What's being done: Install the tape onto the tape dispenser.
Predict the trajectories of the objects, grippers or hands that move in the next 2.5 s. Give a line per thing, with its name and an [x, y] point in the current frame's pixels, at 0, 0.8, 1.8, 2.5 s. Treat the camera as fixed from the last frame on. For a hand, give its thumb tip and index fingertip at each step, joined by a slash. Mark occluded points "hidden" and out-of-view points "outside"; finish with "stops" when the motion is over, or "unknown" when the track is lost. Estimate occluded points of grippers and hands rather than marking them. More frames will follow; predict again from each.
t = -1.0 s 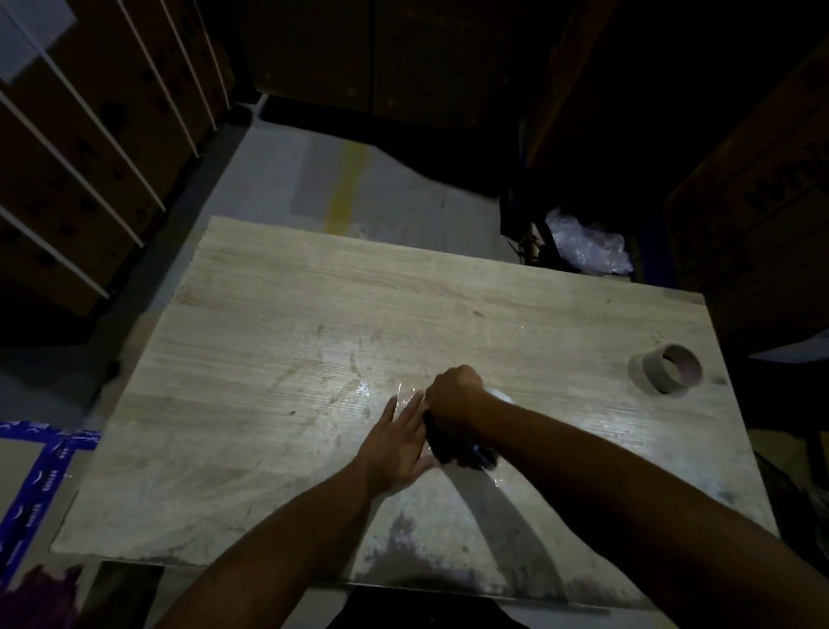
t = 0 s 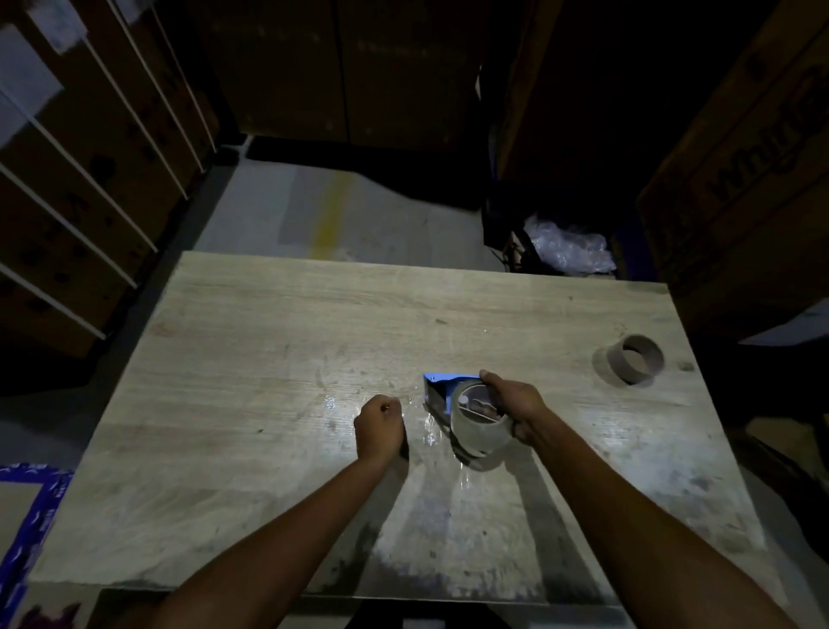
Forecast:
left hand: [392, 405]/[400, 415] [460, 420]/[456, 431] [443, 431]/[450, 440] [443, 426]/[445, 433]
right hand: [476, 379]/[480, 394] [501, 392]/[492, 405] [495, 407]/[483, 423] [488, 416]/[483, 432]

